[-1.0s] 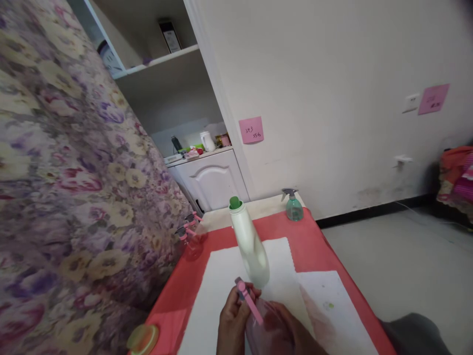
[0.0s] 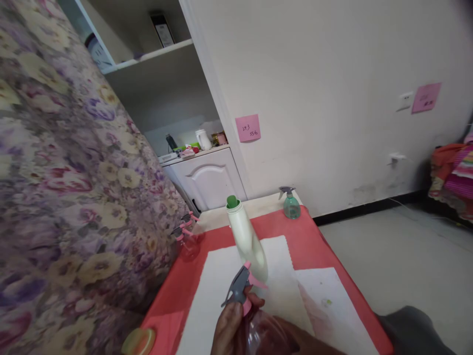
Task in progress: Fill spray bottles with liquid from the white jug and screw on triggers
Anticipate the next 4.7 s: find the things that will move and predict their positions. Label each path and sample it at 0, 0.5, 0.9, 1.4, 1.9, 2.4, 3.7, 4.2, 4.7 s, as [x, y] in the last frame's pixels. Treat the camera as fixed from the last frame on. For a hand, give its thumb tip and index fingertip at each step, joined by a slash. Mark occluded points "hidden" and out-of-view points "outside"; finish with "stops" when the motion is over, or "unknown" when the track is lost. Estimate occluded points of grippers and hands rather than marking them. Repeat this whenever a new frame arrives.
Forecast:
translucent pink spray bottle: [266, 336] [266, 339] [264, 335] [263, 332] [262, 327] [265, 335] [265, 338] [266, 320] hidden
grey and pink spray trigger: [241, 285] [239, 286] [239, 284] [237, 281] [236, 281] [241, 279] [259, 284] stops
left hand: [239, 303]/[249, 296] [240, 303]/[249, 301] [238, 299]/[248, 295] [239, 297]/[244, 289] [241, 294]/[243, 288] [233, 298]/[243, 286] [256, 308]/[260, 277] [255, 308]/[259, 277] [252, 305]/[256, 276]

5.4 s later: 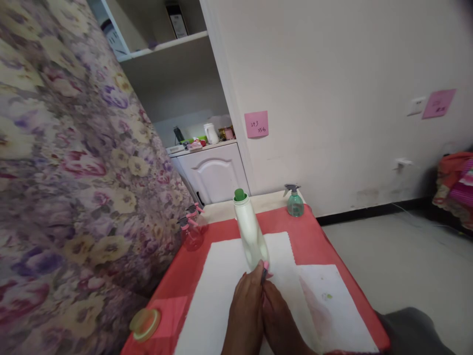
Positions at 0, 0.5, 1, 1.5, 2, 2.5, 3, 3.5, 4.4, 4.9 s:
translucent pink spray bottle: hidden hidden [271, 305] [271, 305] [271, 305] [271, 305] [270, 305] [268, 316] [266, 344] [263, 336]
grey and pink spray trigger: [265, 271] [265, 271] [268, 272] [268, 272] [267, 273] [266, 275] [266, 276] [259, 282] [256, 294] [251, 282]
left hand: [260, 293]/[264, 265] [261, 292]/[263, 264] [264, 294]/[265, 266] [263, 293]/[266, 266] [262, 293]/[265, 265] [262, 293]/[263, 265] [261, 292]/[265, 266] [263, 303]/[257, 278] [257, 318]/[271, 312] [258, 302]/[259, 289]
right hand: [255, 299]/[252, 287] [259, 299]/[252, 278] [260, 290]/[258, 292] [263, 289]/[259, 294] [263, 289]/[258, 290] [262, 291]/[258, 292] [258, 295]/[255, 289] [261, 339]/[267, 286] [266, 351]/[257, 318] outside/[251, 297]

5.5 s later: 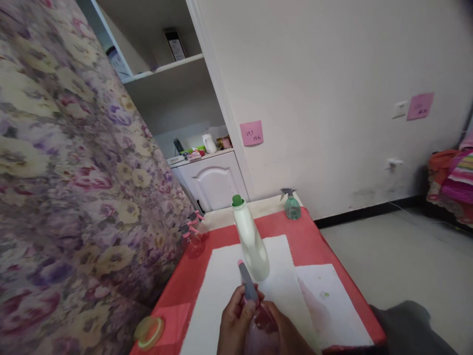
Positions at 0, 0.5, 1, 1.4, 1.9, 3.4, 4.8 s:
grey and pink spray trigger: [248, 282] [251, 283] [252, 283] [251, 283] [251, 283] [192, 284] [183, 278]
left hand: [254, 299]/[255, 291] [256, 302]/[257, 295] [255, 303]/[259, 296] [254, 303]/[259, 292] [253, 302]/[257, 294] [201, 298]/[202, 289] [184, 276]/[182, 278]
right hand: outside/[250, 307] outside/[251, 315] outside/[251, 310] outside/[253, 309] outside/[253, 310] outside/[264, 299] unknown

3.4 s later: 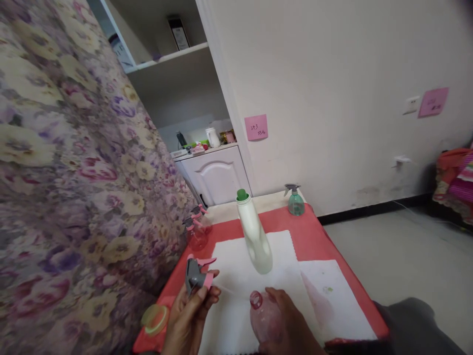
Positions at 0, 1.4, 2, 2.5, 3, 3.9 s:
translucent pink spray bottle: [266, 320] hidden hidden [241, 296] [227, 288] [228, 289]
grey and pink spray trigger: [197, 274] [187, 268] [185, 270] stops
left hand: [207, 288]/[207, 279] [188, 267]/[186, 269] unknown

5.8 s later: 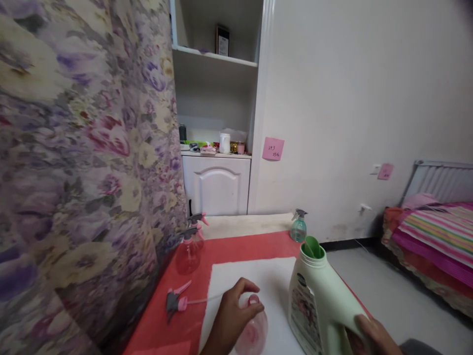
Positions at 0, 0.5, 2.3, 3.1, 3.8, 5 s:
white jug with green spout: [320, 303] [318, 299] [343, 308] [341, 305] [340, 302] [336, 298]

